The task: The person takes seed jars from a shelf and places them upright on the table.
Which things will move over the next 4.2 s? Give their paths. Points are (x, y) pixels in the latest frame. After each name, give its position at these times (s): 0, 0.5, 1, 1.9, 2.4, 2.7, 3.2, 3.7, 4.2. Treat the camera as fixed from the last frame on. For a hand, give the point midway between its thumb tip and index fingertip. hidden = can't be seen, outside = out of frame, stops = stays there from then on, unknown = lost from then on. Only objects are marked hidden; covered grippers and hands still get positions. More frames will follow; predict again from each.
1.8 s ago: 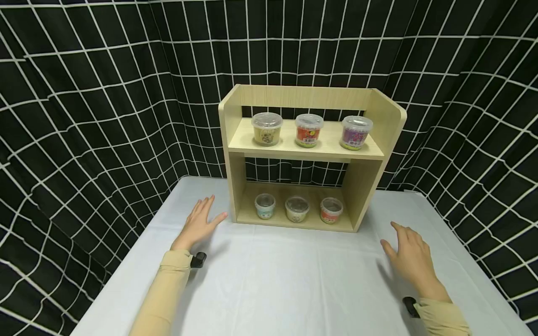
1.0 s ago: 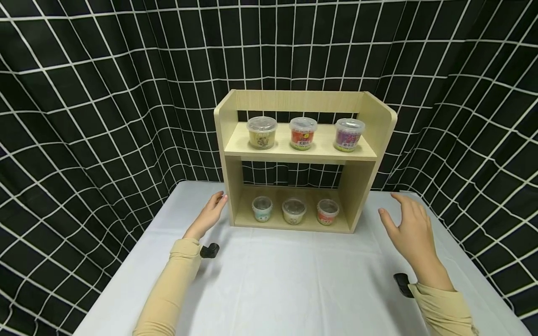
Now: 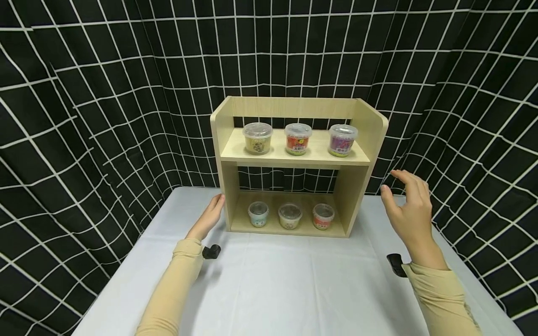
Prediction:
right hand: (395, 179) (379, 156) (368, 147) (355, 134) stops

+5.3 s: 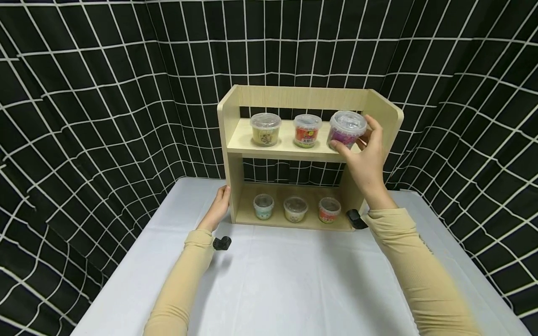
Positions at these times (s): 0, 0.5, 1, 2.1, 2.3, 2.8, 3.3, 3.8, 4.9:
seed jar with purple label: (346, 130) (320, 155) (300, 179) (267, 218) (264, 222) (260, 229) stops
right hand: (355, 129) (328, 155) (307, 178) (274, 218) (270, 222) (266, 230) stops

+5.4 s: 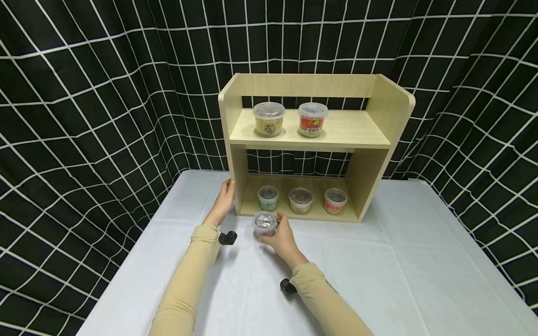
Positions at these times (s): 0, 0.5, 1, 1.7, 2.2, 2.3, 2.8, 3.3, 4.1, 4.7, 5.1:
right hand: (274, 226) (285, 216) (299, 188) (315, 164) (329, 139) (331, 134) (330, 117) (328, 116) (325, 114) (321, 117) (320, 118)

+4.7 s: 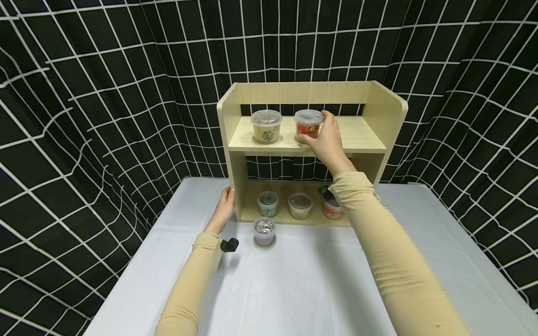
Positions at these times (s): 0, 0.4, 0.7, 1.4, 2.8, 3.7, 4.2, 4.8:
seed jar with red label: (308, 126) (308, 126) (308, 126) (313, 121) (299, 159) (302, 193) (298, 205) (298, 217)
right hand: (317, 123) (316, 123) (316, 123) (320, 118) (310, 160) (311, 194) (307, 207) (306, 218)

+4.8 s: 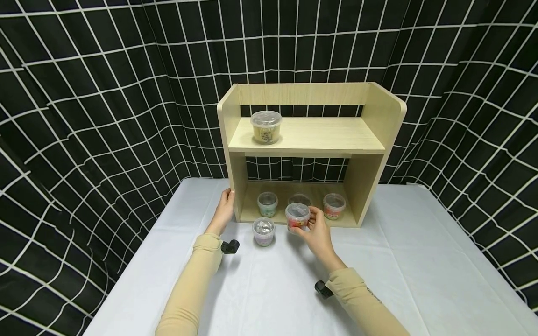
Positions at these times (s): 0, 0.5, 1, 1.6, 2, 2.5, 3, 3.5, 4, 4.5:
seed jar with red label: (298, 217) (299, 224) (297, 228) (295, 232) stops
right hand: (306, 218) (307, 225) (305, 228) (304, 232) (304, 233) (305, 235) (304, 236) (306, 232) (306, 224) (304, 208)

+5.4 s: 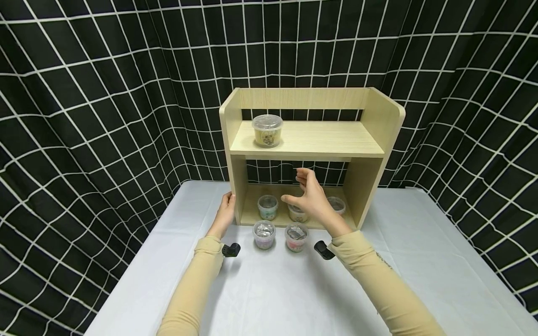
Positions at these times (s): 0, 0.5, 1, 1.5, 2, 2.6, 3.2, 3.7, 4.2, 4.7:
right hand: (295, 184) (288, 172) (294, 149) (295, 136) (286, 127) (279, 124) stops

